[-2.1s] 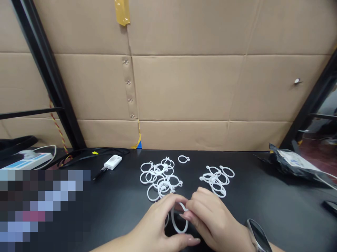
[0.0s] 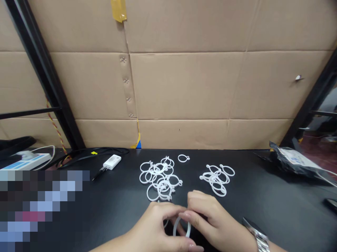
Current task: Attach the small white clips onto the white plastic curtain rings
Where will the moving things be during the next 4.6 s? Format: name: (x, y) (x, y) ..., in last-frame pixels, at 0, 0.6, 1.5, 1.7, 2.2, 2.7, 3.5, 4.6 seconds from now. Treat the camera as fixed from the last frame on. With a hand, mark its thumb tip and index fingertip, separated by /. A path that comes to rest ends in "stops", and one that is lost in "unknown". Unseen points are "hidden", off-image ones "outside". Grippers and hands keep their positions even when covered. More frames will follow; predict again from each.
white plastic curtain ring: (182, 227) (181, 233) (177, 207) (178, 211) (188, 183) hidden hidden hidden
white plastic curtain ring: hidden hidden hidden hidden hidden hidden (175, 184) (173, 199)
left hand: (200, 251)/(194, 226) (199, 248)/(190, 243) (180, 214)/(187, 192) (180, 215)/(188, 201) (182, 212)/(174, 173) (160, 176)/(161, 165) (168, 186)/(168, 170) (178, 208)/(177, 177)
right hand: (184, 211)/(191, 229) (180, 213)/(193, 239) (181, 209)/(189, 219) (183, 214)/(188, 219) (193, 186)/(198, 195) (184, 200)/(173, 193) (181, 193)/(183, 198) (180, 204)/(180, 201)

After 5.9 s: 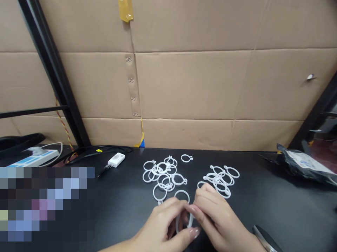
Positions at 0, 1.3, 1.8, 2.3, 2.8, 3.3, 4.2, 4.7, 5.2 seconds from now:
white plastic curtain ring: (184, 221) (183, 225) (186, 231) (178, 217) (182, 218) (182, 221) (181, 226) (183, 230) (179, 224)
left hand: (196, 231)/(192, 226) (198, 236)/(191, 231) (200, 244)/(190, 237) (194, 232)/(190, 212) (190, 230)/(194, 190) (196, 237)/(188, 220) (196, 235)/(190, 228) (200, 249)/(191, 229) (189, 231)/(184, 227)
right hand: (192, 203)/(198, 223) (187, 203)/(195, 228) (186, 206)/(199, 233) (189, 224)/(195, 232) (191, 216)/(198, 230) (190, 204)/(202, 226) (190, 198)/(197, 225) (188, 204)/(200, 228) (196, 198)/(203, 222)

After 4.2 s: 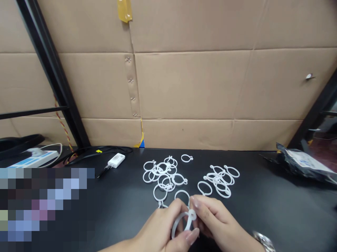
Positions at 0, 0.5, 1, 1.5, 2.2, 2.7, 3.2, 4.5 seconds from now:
white plastic curtain ring: (182, 225) (183, 230) (180, 224) (182, 220) (173, 213) (166, 208) (177, 218) (181, 206)
left hand: (196, 235)/(190, 228) (201, 248)/(192, 229) (189, 231)/(185, 226) (194, 232)/(187, 226) (187, 214)/(190, 219) (175, 193)/(184, 192) (181, 195)/(192, 196) (175, 193)/(187, 189)
right hand: (190, 198)/(198, 225) (189, 204)/(200, 228) (197, 198)/(204, 222) (204, 184)/(204, 212) (198, 189)/(203, 220) (179, 220)/(182, 206) (175, 229)/(170, 244) (184, 213)/(184, 228)

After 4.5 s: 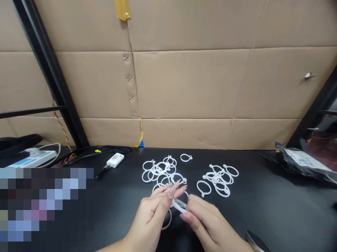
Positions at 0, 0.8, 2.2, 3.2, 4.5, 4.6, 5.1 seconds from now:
left hand: (174, 193)/(186, 188) (173, 192)/(184, 195) (168, 181)/(177, 177) (182, 196)/(187, 188) (179, 190)/(187, 186) (179, 190)/(187, 185) (178, 191)/(185, 183)
right hand: (183, 213)/(183, 227) (178, 209)/(172, 230) (193, 209)/(190, 208) (183, 194)/(190, 205) (181, 219)/(177, 213) (181, 218)/(176, 215) (179, 214)/(172, 215)

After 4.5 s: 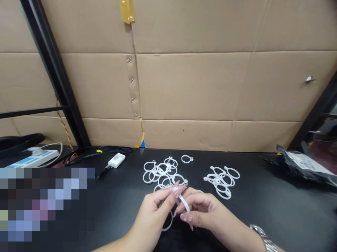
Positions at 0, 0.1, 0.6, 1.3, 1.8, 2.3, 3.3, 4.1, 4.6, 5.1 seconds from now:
white plastic curtain ring: (183, 202) (183, 202) (182, 202) (183, 200) (184, 202) (180, 202) (181, 208) (184, 206) (187, 220) (188, 217)
left hand: (181, 191)/(188, 187) (181, 192)/(188, 186) (180, 192)/(186, 185) (185, 205)/(192, 194) (182, 196)/(192, 212) (178, 190)/(187, 193) (180, 195)/(192, 201) (179, 196)/(197, 199) (183, 237)/(190, 201) (185, 233)/(189, 201)
right hand: (182, 220)/(178, 215) (182, 219)/(178, 216) (181, 215)/(174, 216) (188, 194)/(196, 222) (185, 197)/(198, 229) (185, 199)/(198, 231) (184, 206)/(204, 233) (188, 202)/(209, 232) (191, 225)/(194, 247) (190, 219)/outside

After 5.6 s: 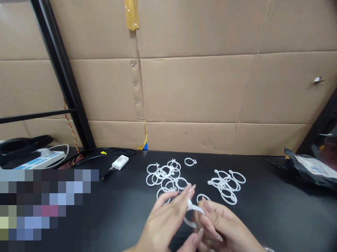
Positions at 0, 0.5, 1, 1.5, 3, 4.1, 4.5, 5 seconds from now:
white plastic curtain ring: (194, 214) (193, 216) (188, 218) (186, 222) hidden hidden hidden hidden
white plastic curtain ring: hidden hidden hidden hidden hidden (198, 190) (191, 199) (186, 205)
left hand: (190, 226)/(194, 194) (182, 212)/(193, 198) (186, 212)/(191, 208) (184, 212)/(192, 213) (176, 192)/(175, 171) (179, 202)/(183, 179) (187, 221)/(187, 183) (187, 216)/(191, 187)
right hand: (206, 203)/(215, 235) (198, 216)/outside (192, 215)/(207, 246) (188, 217)/(205, 251) (194, 208)/(200, 203) (194, 184)/(200, 193) (196, 193)/(197, 201) (192, 194)/(198, 209)

